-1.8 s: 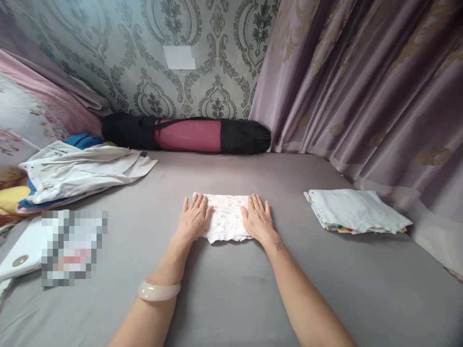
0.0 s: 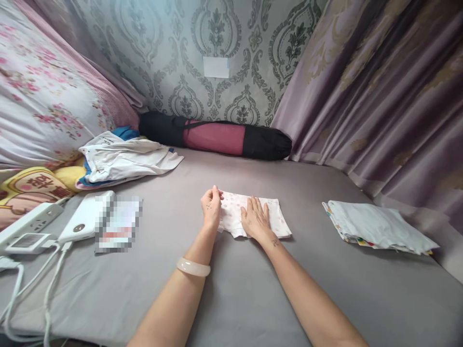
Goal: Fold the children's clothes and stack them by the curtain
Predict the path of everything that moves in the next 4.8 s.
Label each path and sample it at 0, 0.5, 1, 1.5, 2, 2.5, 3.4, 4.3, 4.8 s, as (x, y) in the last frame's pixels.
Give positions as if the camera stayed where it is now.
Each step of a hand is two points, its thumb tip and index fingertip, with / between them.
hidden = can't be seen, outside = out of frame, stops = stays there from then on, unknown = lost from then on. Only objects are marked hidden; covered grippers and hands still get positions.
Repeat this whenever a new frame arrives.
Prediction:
left hand: (216, 185)/(222, 195) (207, 183)/(214, 195) (206, 183)/(213, 195) (203, 182)/(211, 195) (202, 183)/(211, 194) (211, 184)/(217, 196) (229, 190)/(231, 202) (237, 202)/(237, 205) (241, 211)/(240, 204)
right hand: (243, 208)/(249, 199) (229, 206)/(236, 196) (222, 205)/(229, 195) (216, 204)/(222, 193) (212, 204)/(216, 192) (225, 206)/(229, 196) unknown

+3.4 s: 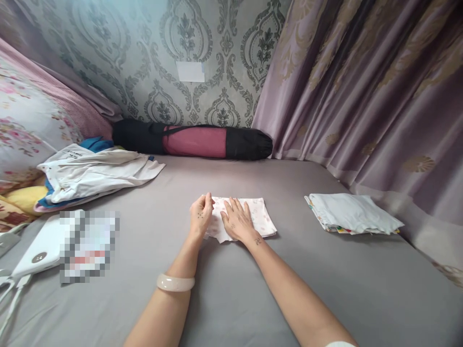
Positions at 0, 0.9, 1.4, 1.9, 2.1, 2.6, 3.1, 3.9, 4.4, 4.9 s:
folded pale pink patterned garment: (232, 218) (232, 218) (232, 218) (232, 218) (232, 218) (235, 219) (234, 219) (262, 210) (332, 201) (368, 205)
left hand: (211, 194)/(215, 206) (221, 205)/(222, 209) (227, 214)/(226, 207) (222, 211)/(220, 203) (222, 211)/(220, 204) (201, 204)/(201, 206) (208, 206)/(198, 210) (239, 195)/(233, 196) (310, 192)/(302, 191) (343, 200)/(334, 200)

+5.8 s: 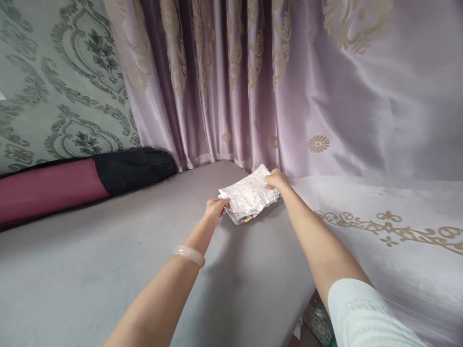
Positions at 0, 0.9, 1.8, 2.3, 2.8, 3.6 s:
left hand: (233, 199)/(228, 203) (239, 211)/(232, 219) (118, 292)/(120, 304) (117, 292)/(120, 304) (117, 292)/(120, 302) (124, 283)/(122, 296)
right hand: (265, 182)/(265, 182) (264, 187)/(263, 184) (241, 188)/(247, 183) (226, 200)/(230, 192) (227, 206)/(229, 194) (162, 270)/(162, 254)

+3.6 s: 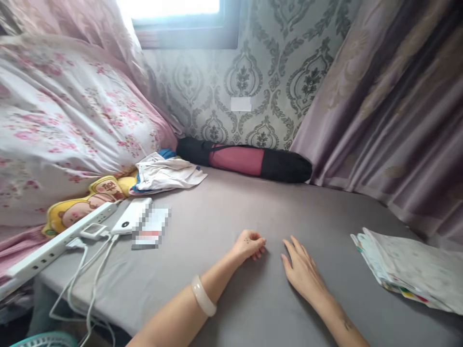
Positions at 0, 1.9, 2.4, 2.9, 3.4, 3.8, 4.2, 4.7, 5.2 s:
white long-sleeved child's shirt: (172, 173) (174, 172) (194, 172) (227, 182) (270, 203) (276, 217) (271, 220) (269, 221) (274, 228)
left hand: (269, 240)/(264, 247) (170, 167)/(166, 170) (186, 167)/(186, 169) (220, 170)/(217, 171) (266, 185)/(262, 186) (303, 218)/(298, 219) (294, 219)/(289, 213) (292, 242)/(280, 244) (271, 227)/(270, 229)
right hand: (287, 255)/(285, 242) (277, 255)/(277, 244) (276, 256)/(276, 244) (277, 256)/(275, 244) (284, 252)/(283, 235) (303, 249)/(311, 235) (303, 247)/(300, 242) (299, 246)/(298, 246) (294, 243)/(293, 243)

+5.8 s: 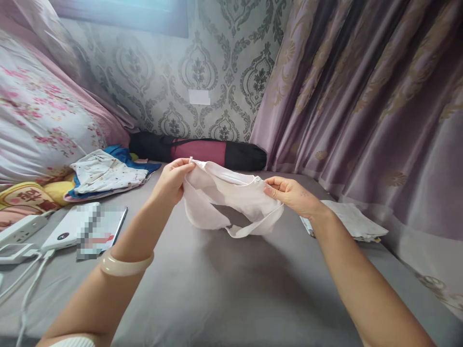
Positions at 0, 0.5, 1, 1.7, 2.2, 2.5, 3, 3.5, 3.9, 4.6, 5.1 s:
white long-sleeved child's shirt: (231, 196) (232, 179) (237, 161) (237, 174) (234, 178) (238, 184) (230, 174) (236, 170) (230, 184) (216, 244) (220, 237)
left hand: (198, 166)/(194, 164) (197, 154)/(195, 151) (201, 125)/(200, 130) (204, 123)/(200, 127) (213, 129)/(209, 134) (211, 128)/(211, 134) (202, 124)/(202, 130) (195, 124)/(198, 128) (181, 130)/(184, 130) (159, 149)/(164, 154) (196, 174)/(196, 179)
right hand: (265, 189)/(259, 187) (273, 164)/(275, 166) (275, 138)/(273, 141) (276, 139)/(272, 147) (274, 144)/(270, 147) (276, 146)/(270, 149) (275, 139)/(271, 142) (280, 136)/(279, 136) (284, 147)/(283, 143) (282, 168)/(279, 164) (257, 184)/(257, 185)

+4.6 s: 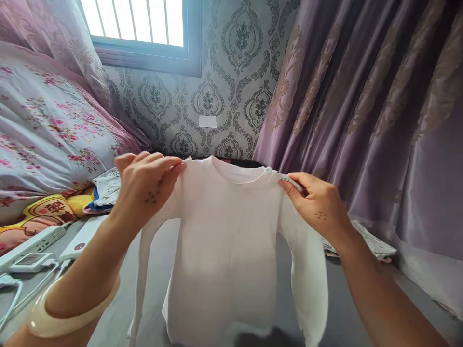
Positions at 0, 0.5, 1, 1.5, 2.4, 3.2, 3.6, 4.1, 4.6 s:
white long-sleeved child's shirt: (227, 251) (227, 251) (228, 250) (227, 243) (226, 241) (226, 238) (226, 233) stops
left hand: (184, 167)/(185, 171) (205, 188)/(205, 193) (207, 193)/(207, 198) (209, 193)/(208, 198) (209, 200)/(210, 200) (216, 213)/(219, 213) (198, 232)/(200, 223) (186, 251)/(195, 241) (187, 238)/(193, 239)
right hand: (282, 183)/(280, 180) (261, 198)/(261, 199) (254, 201)/(254, 202) (250, 201)/(251, 203) (249, 203)/(245, 202) (244, 215)/(238, 211) (254, 240)/(252, 239) (258, 257)/(255, 255) (263, 253)/(256, 255)

